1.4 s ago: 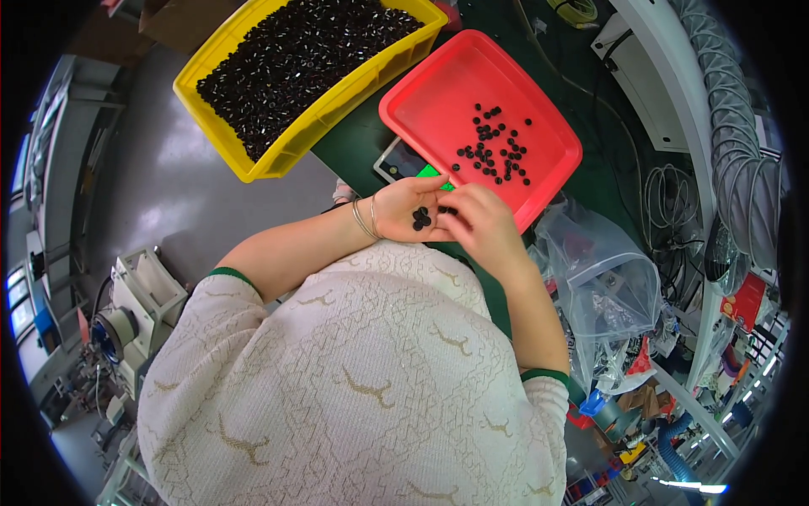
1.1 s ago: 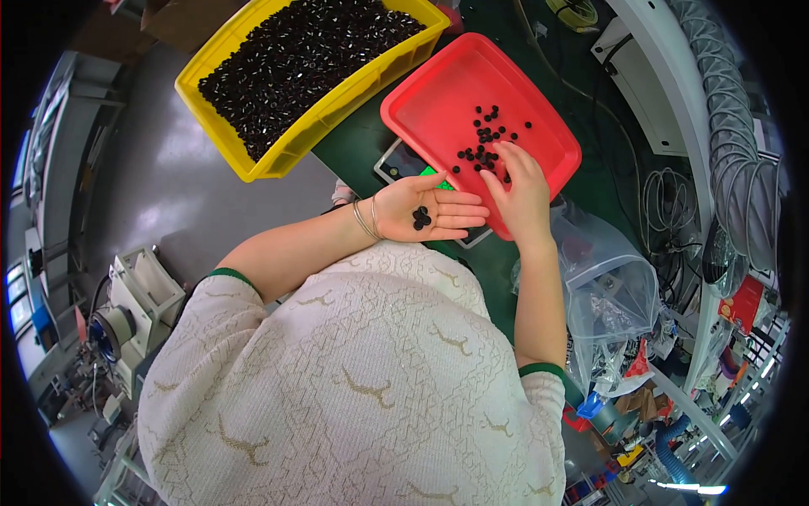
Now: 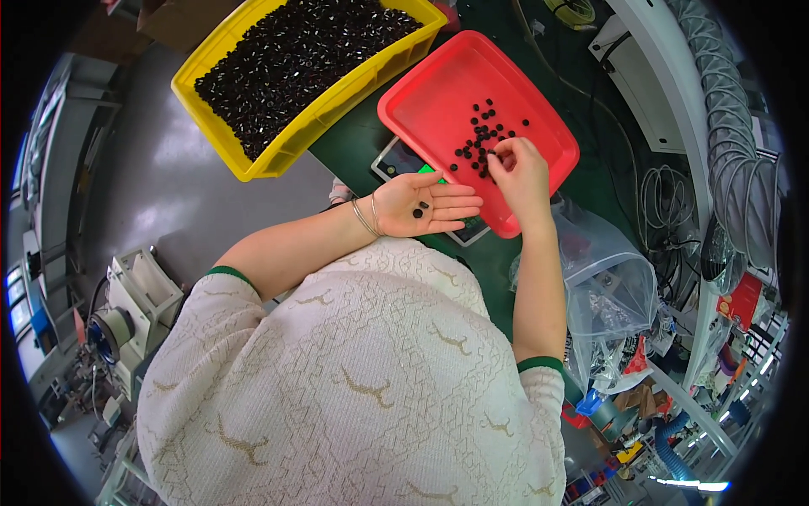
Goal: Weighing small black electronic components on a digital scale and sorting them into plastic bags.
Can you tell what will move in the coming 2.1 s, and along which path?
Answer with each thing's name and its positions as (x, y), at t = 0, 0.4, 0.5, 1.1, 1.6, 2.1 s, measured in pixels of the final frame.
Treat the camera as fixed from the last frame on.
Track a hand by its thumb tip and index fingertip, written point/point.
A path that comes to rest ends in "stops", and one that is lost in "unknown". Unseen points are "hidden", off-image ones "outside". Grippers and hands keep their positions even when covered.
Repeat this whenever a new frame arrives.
left hand: (443, 171)/(474, 192) (441, 170)/(470, 193) (444, 173)/(475, 197) (443, 175)/(475, 200) (441, 178)/(471, 205) (438, 186)/(466, 215)
right hand: (491, 159)/(497, 149) (433, 207)/(437, 190) (423, 215)/(425, 201) (418, 226)/(416, 216) (559, 216)/(564, 201) (551, 239)/(554, 232)

